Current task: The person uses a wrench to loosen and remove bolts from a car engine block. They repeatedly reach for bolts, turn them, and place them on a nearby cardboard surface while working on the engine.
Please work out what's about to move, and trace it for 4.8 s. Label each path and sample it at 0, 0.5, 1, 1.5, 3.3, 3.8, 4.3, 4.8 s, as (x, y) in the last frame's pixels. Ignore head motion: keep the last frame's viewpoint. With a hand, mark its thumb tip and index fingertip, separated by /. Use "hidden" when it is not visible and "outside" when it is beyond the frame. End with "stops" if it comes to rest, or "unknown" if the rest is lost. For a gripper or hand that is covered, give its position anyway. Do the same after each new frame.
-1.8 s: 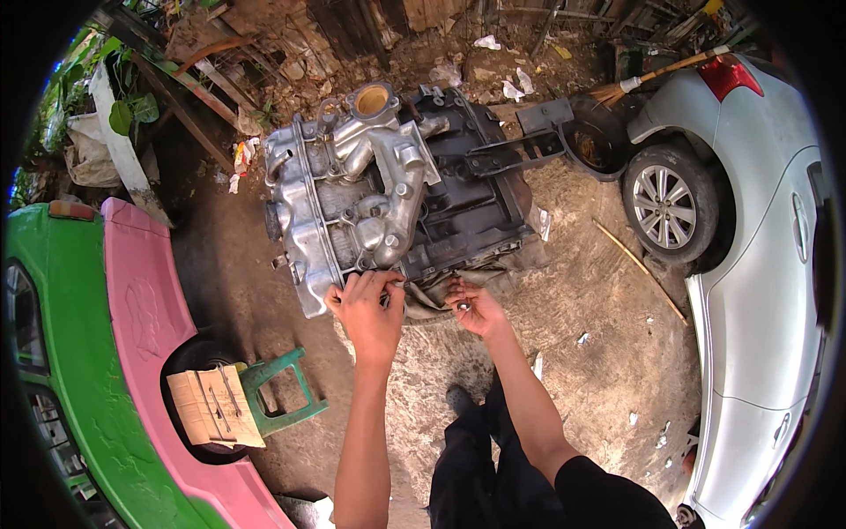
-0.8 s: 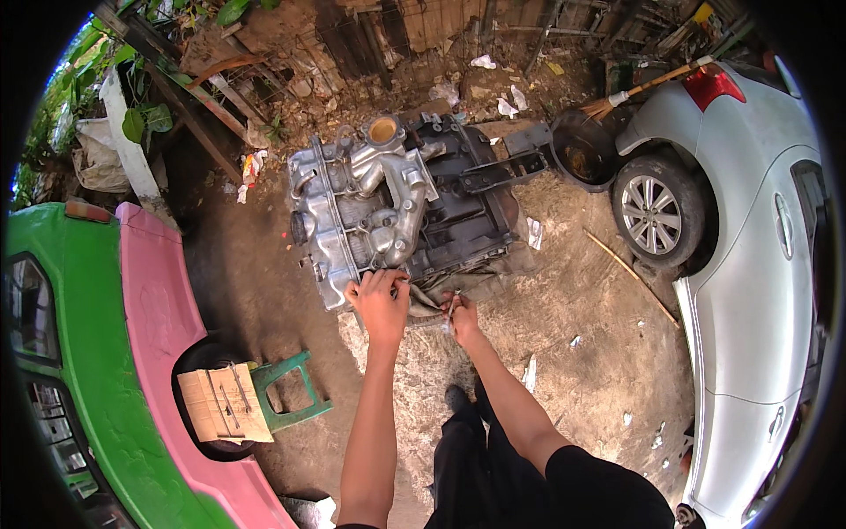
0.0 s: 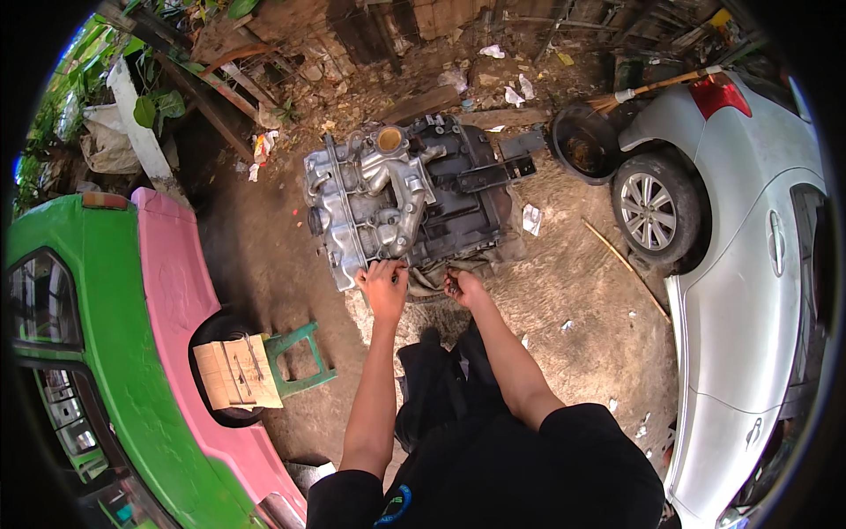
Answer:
right hand: (453, 268)/(445, 270) (455, 267)/(452, 265) (441, 272)/(440, 268) (446, 279)/(444, 275) (469, 286)/(468, 283) (454, 286)/(447, 275) (454, 277)/(452, 276) (456, 272)/(453, 272)

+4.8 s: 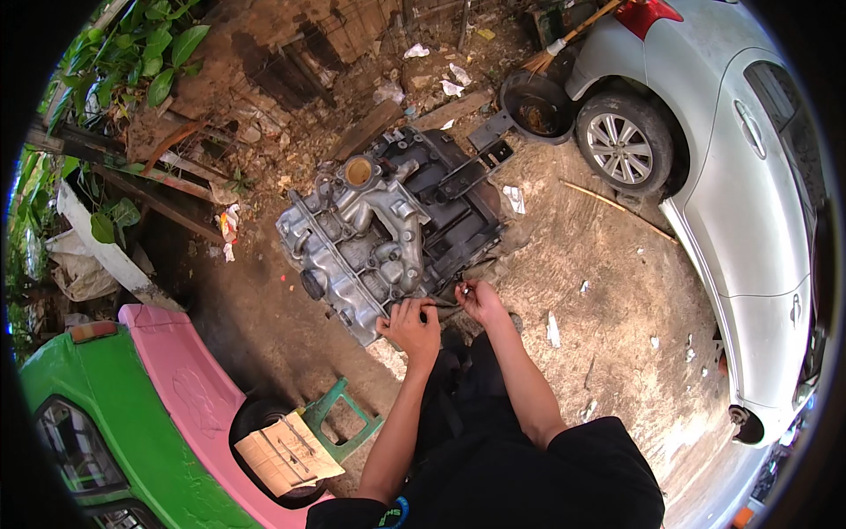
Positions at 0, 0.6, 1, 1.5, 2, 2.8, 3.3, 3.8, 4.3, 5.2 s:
small metal wrench: (464, 288) (465, 288) (459, 288) (459, 285) (464, 288) (447, 298) (465, 297) (474, 281) (476, 276) (465, 280)
left hand: (422, 303)/(428, 307) (423, 304)/(428, 305) (422, 303)/(428, 306) (424, 315)/(429, 309) (399, 321)/(404, 298) stops
right hand: (467, 280)/(464, 282) (468, 285)/(466, 286) (460, 283)/(456, 282) (461, 282)/(455, 279) (464, 281)/(461, 281) (447, 294)/(446, 291) (469, 295)/(463, 289) (474, 277)/(465, 282) (478, 277)/(466, 280) (463, 274)/(462, 277)

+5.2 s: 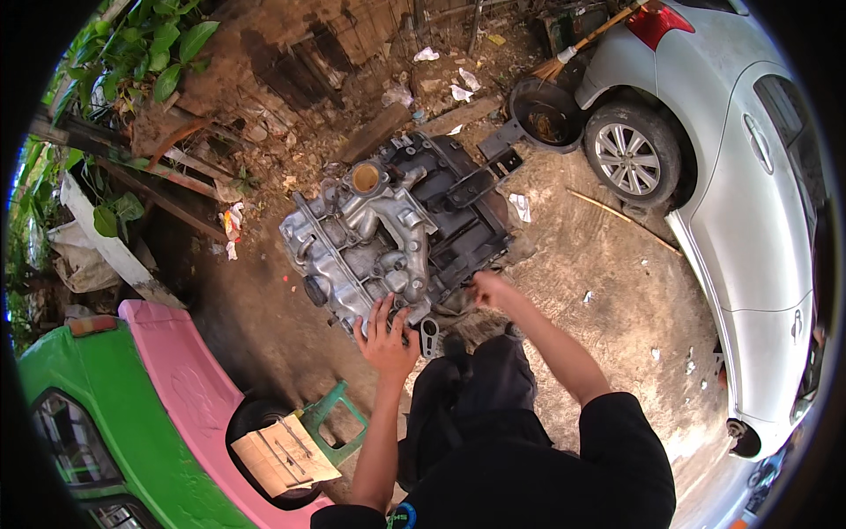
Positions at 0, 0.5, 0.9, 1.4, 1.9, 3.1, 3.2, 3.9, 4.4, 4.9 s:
small metal wrench: (469, 288) (461, 304) (488, 277) (478, 297) (455, 306) (452, 306) (462, 304) (478, 313) (477, 282) (480, 284)
right hand: (468, 282)/(466, 285) (450, 313)/(459, 301) (496, 290)/(488, 284) (477, 293)/(472, 297) (453, 303)/(450, 303) (454, 295)/(452, 298) (460, 295)/(457, 297) (475, 302)/(467, 304) (476, 280)/(467, 291) (479, 281)/(470, 293)

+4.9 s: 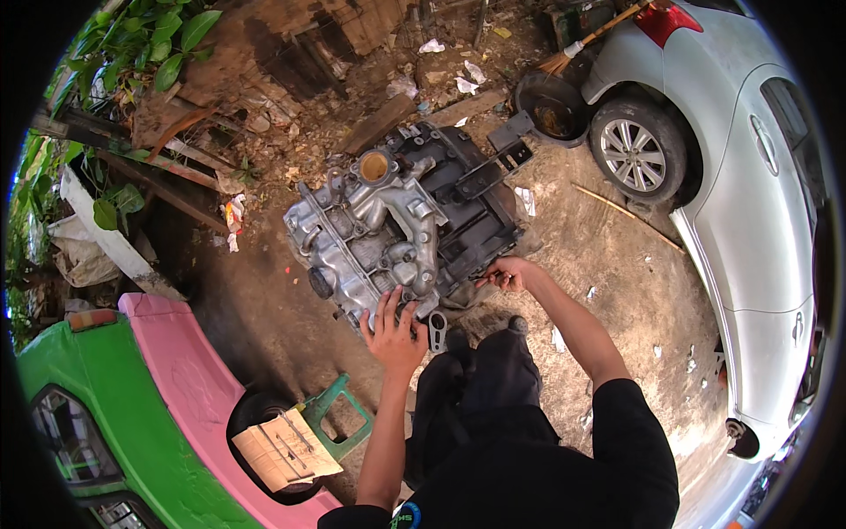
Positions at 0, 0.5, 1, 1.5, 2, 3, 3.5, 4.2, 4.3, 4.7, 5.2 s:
small metal wrench: (486, 278) (482, 277) (454, 302) (476, 301) (475, 300) (475, 286) (480, 282) (466, 293) (467, 298) (480, 301) (490, 295)
right hand: (485, 274)/(476, 286) (482, 275)/(470, 288) (462, 292)/(455, 293) (475, 287)/(469, 291) (471, 282)/(468, 289) (474, 284)/(472, 276) (475, 274)/(472, 277) (462, 289)/(461, 289) (468, 292)/(463, 294) (480, 295)/(469, 291) (483, 283)/(472, 287)

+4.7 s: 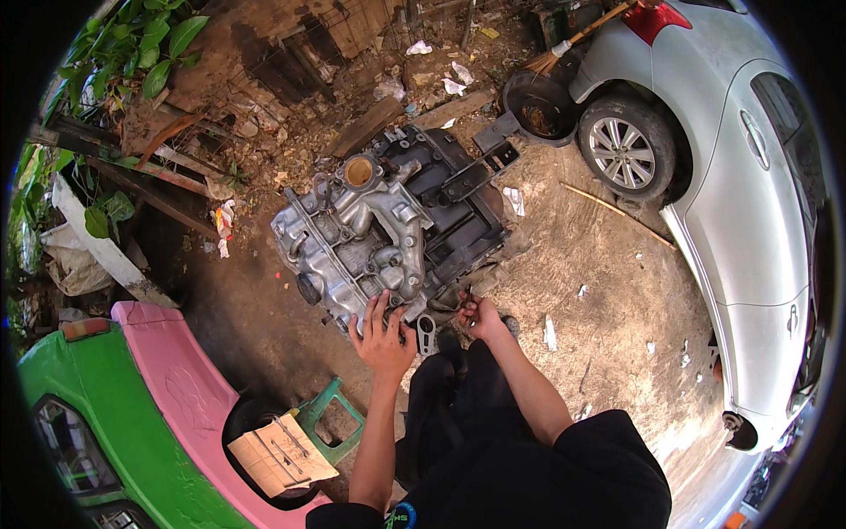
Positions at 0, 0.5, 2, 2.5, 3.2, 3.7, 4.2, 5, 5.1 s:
small metal wrench: (469, 303) (480, 296) (447, 304) (453, 301) (476, 301) (479, 282) (472, 285) (447, 304) (445, 304)
right hand: (470, 297)/(459, 293) (472, 284)/(461, 289) (453, 289)/(451, 290) (454, 293)/(457, 288) (470, 287)/(460, 292) (469, 278)/(463, 291) (467, 279)/(464, 284) (447, 290)/(446, 291) (446, 290)/(446, 290)

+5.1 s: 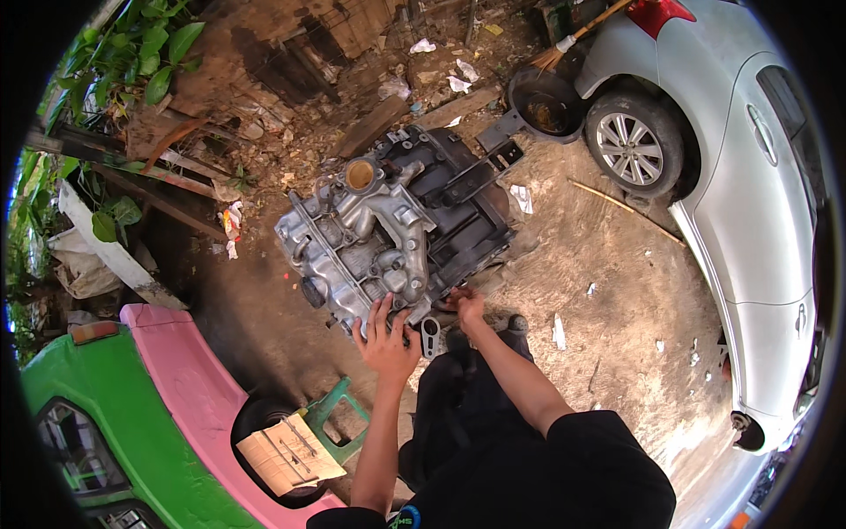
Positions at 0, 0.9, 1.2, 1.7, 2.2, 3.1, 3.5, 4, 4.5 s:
small metal wrench: (452, 300) (483, 298) (480, 300) (477, 298) (471, 297) (458, 296) (476, 305) (476, 282) (478, 281)
right hand: (453, 286)/(453, 286) (480, 286)/(462, 288) (480, 283)/(462, 287) (475, 284)/(459, 288) (473, 285)/(466, 283) (461, 289)/(455, 287) (480, 283)/(471, 287) (466, 273)/(466, 277) (466, 273)/(467, 276)

